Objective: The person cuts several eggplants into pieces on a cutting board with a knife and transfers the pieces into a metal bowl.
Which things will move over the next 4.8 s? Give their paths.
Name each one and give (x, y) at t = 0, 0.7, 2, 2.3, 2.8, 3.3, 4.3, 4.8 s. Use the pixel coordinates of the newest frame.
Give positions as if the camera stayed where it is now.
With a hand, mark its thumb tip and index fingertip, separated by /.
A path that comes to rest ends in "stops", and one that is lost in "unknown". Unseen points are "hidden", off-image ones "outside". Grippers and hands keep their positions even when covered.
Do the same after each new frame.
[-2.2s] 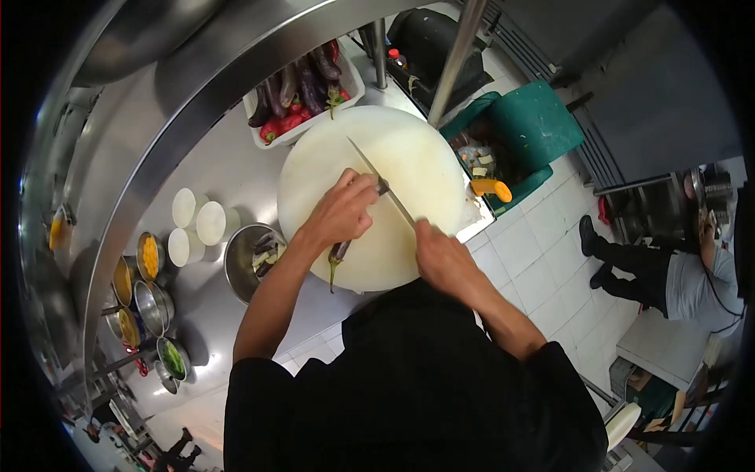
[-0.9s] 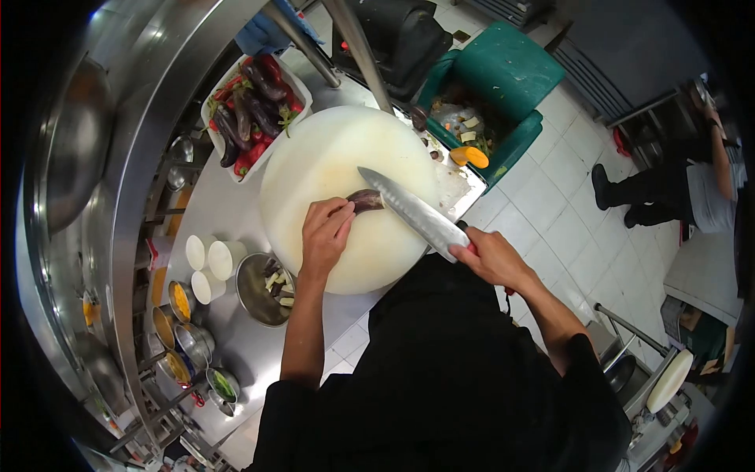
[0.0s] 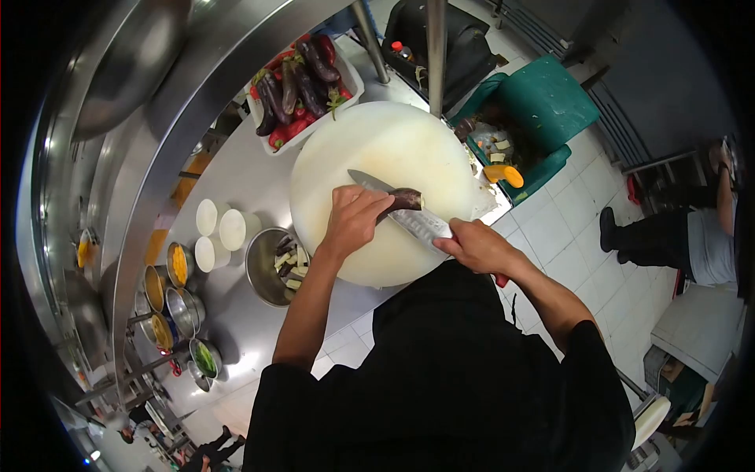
chef's knife with red handle: (415, 219) (382, 230) (379, 200) (359, 189) (356, 182) (338, 200) (328, 211) (321, 235)
curved purple eggplant: (392, 201) (371, 212) (355, 205) (353, 210) (346, 221) (348, 220) (349, 236) hidden
left hand: (373, 209)/(390, 201) (352, 248)/(347, 235) (362, 235)/(345, 213) (356, 241)/(344, 224) (342, 259)/(329, 243) (339, 250)/(334, 238) (341, 267)/(338, 266) (347, 268)/(343, 267)
right hand: (434, 241)/(454, 242) (405, 249)/(426, 239) (422, 250)/(430, 235) (401, 234)/(416, 226) (403, 229)/(415, 220) (383, 228)/(391, 221) (376, 244)/(385, 233) (376, 259)/(374, 250)

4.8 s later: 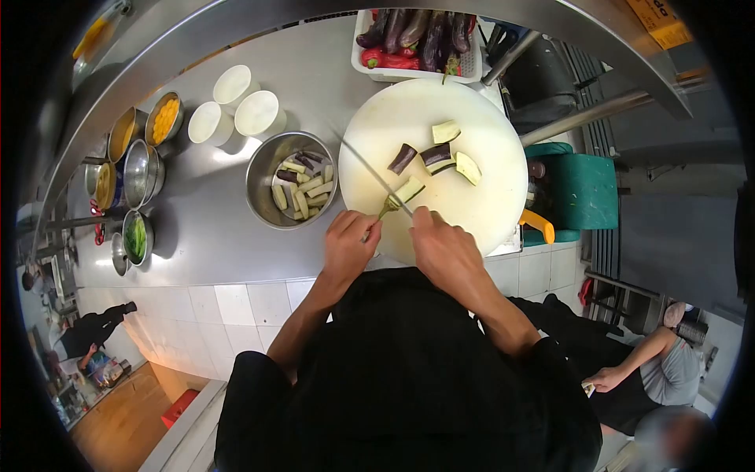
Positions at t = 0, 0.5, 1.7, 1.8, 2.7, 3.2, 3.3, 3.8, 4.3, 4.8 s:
chef's knife with red handle: (380, 179) (531, 152) (575, 205) (572, 208) (470, 249) (483, 256) (472, 250) (447, 247) (446, 232) (443, 236)
eggplant chunk: (402, 158) (402, 158) (402, 158) (402, 158) (402, 158) (402, 158) (412, 207) (415, 204) hidden hidden
eggplant chunk: (408, 191) (408, 191) (429, 195) (427, 194) (385, 145) (377, 147) (377, 147) (377, 147) (377, 147) (404, 153)
left hand: (376, 224)/(375, 222) (409, 269)/(409, 264) (431, 199)/(431, 181) (431, 205)/(433, 186) (394, 133)/(390, 133) (392, 218)/(400, 209) (400, 218)/(410, 212) (403, 213)/(409, 210) (372, 149)/(364, 133) (382, 170)/(388, 165)
right hand: (424, 235)/(427, 225) (547, 232)/(554, 217) (573, 277)/(579, 269) (569, 278)/(575, 272) (490, 304)/(497, 298) (501, 316)/(510, 310) (494, 305)/(502, 299) (483, 306)/(484, 299) (480, 294)/(489, 286) (480, 289)/(487, 280)

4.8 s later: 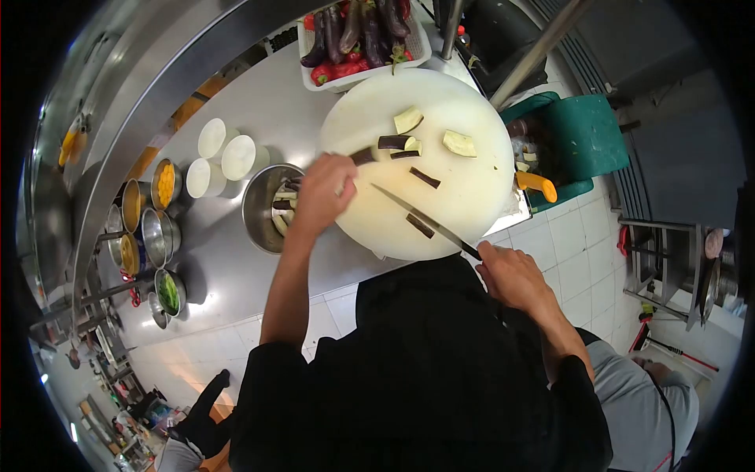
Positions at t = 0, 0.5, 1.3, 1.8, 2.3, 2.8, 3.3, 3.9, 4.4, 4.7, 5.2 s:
chef's knife with red handle: (432, 224) (449, 252) (427, 227) (437, 199) (431, 230) (448, 213) (423, 232) (418, 230) (404, 233) (436, 218) (441, 212)
eggplant chunk: (362, 156) (364, 160) (396, 204) hidden hidden hidden hidden hidden hidden hidden hidden
eggplant chunk: (394, 142) (394, 142) (394, 142) (394, 142) (388, 131) (379, 205) (380, 201) hidden hidden hidden hidden
eggplant chunk: (406, 152) (406, 152) (406, 152) (406, 152) (406, 152) (406, 152) (406, 152) (406, 152) (413, 143) (347, 192) (362, 214)
left hand: (349, 178)/(351, 172) (359, 172)/(362, 154) (385, 218)/(391, 212) (377, 210)/(383, 202) (376, 136)/(385, 125) (366, 224)/(376, 205) (373, 220)/(377, 212) (375, 157)/(385, 137) (397, 153)/(411, 132) (356, 198)/(348, 181) (354, 217)/(358, 203)
right hand: (482, 269)/(488, 259) (510, 294)/(514, 282) (486, 282)/(484, 273) (483, 254)/(488, 244) (483, 278)/(489, 266) (488, 264)/(496, 256) (483, 275)/(481, 267) (472, 269)/(476, 259) (459, 273)/(465, 259) (477, 264)/(484, 252) (481, 260)/(491, 251)

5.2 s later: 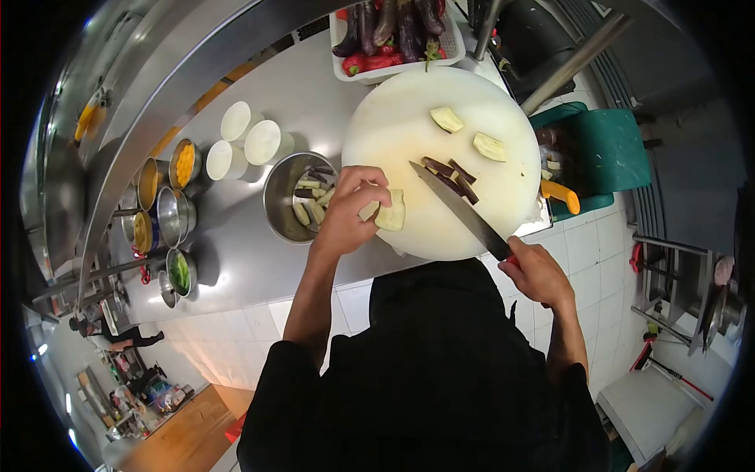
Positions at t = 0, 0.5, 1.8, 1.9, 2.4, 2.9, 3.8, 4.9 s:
chef's knife with red handle: (466, 214) (470, 219) (428, 229) (431, 226) (462, 203) (447, 237) (449, 223) (444, 235)
eggplant chunk: (389, 210) (386, 190) hidden hidden hidden hidden hidden hidden
eggplant chunk: (446, 119) (446, 119) (446, 119) (450, 124) (410, 190) (412, 201) hidden hidden
eggplant chunk: (490, 147) (490, 147) (490, 147) (490, 147) (490, 147) (490, 147) (494, 148) (413, 203)
left hand: (380, 211)/(386, 198) (372, 210)/(358, 188) (433, 119)/(452, 101) (444, 123)/(463, 114) (402, 202)/(416, 187) (400, 215)/(406, 210) (479, 150)/(496, 141) (401, 216)/(408, 211)
right hand: (502, 266)/(513, 257) (500, 271)/(511, 263) (479, 277)/(486, 263) (480, 271)/(485, 258) (496, 252)/(506, 242) (498, 285)/(499, 280) (488, 278)/(495, 266) (496, 293)/(496, 286)

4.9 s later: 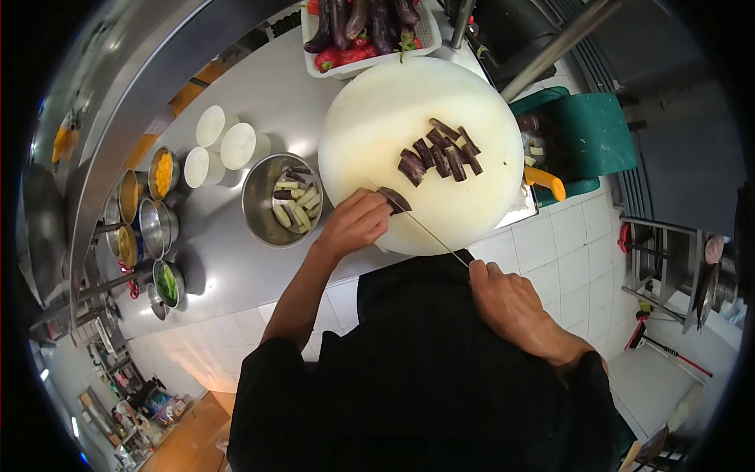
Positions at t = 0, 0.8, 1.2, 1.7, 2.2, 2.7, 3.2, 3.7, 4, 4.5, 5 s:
chef's knife with red handle: (427, 230) (481, 185) (509, 181) (486, 203) (372, 186) (530, 185) (520, 186) (542, 204) (485, 229) (517, 182) (472, 198)
long slender purple eggplant: (357, 18) (357, 18) (357, 18) (357, 18) (357, 18) (357, 18) (357, 18) (358, 13) (347, 3) (433, 161) (415, 178)
bunch of eggplant strips: (442, 155) (442, 155) (440, 155) (435, 176) (284, 193) (299, 202) stops
left hand: (381, 213)/(388, 207) (422, 184)/(396, 145) (477, 173)/(459, 133) (456, 194)/(450, 162) (299, 198)/(281, 179) (382, 155)/(385, 139) (341, 186)/(347, 168) (354, 28)/(339, 13) (355, 11)/outside (437, 170)/(442, 146) (429, 192)/(449, 188)
right hand: (484, 286)/(483, 280) (505, 249)/(509, 241) (538, 214)/(555, 215) (504, 220)/(526, 221) (420, 188)/(441, 173) (557, 224)/(568, 232) (540, 257)/(541, 238) (561, 270)/(568, 246) (512, 294)/(519, 270) (528, 248)/(536, 233) (507, 278)/(510, 268)

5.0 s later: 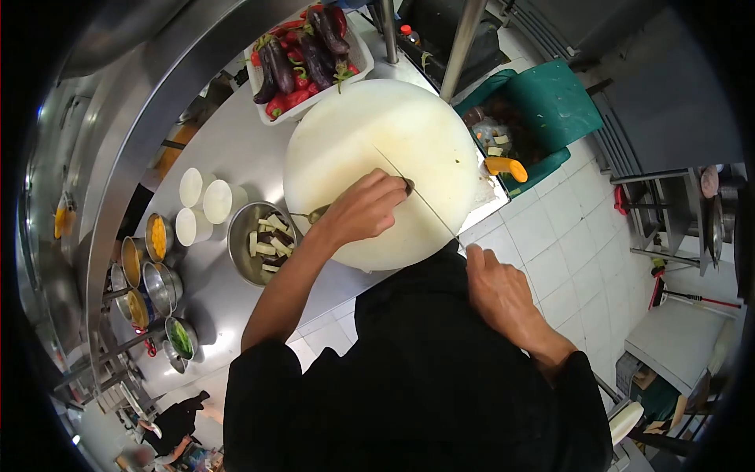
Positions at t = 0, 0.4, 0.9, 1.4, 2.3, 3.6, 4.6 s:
chef's knife with red handle: (425, 203) (414, 181) (475, 158) (511, 176) (445, 186) (464, 207) (441, 187)
long slender purple eggplant: (363, 198) (366, 201) (373, 199) (415, 197) (391, 201) (388, 200) (381, 195)
left hand: (385, 207)/(401, 200) (387, 206)/(403, 194) (404, 218)/(408, 185) (499, 128)/(517, 100) (387, 212)/(395, 197) (369, 215)/(370, 195) (224, 315)/(219, 303)
right hand: (478, 272)/(478, 261) (451, 242)/(453, 228) (523, 222)/(521, 201) (537, 237)/(544, 221) (472, 212)/(484, 231) (493, 237)/(509, 249) (473, 218)/(489, 228)

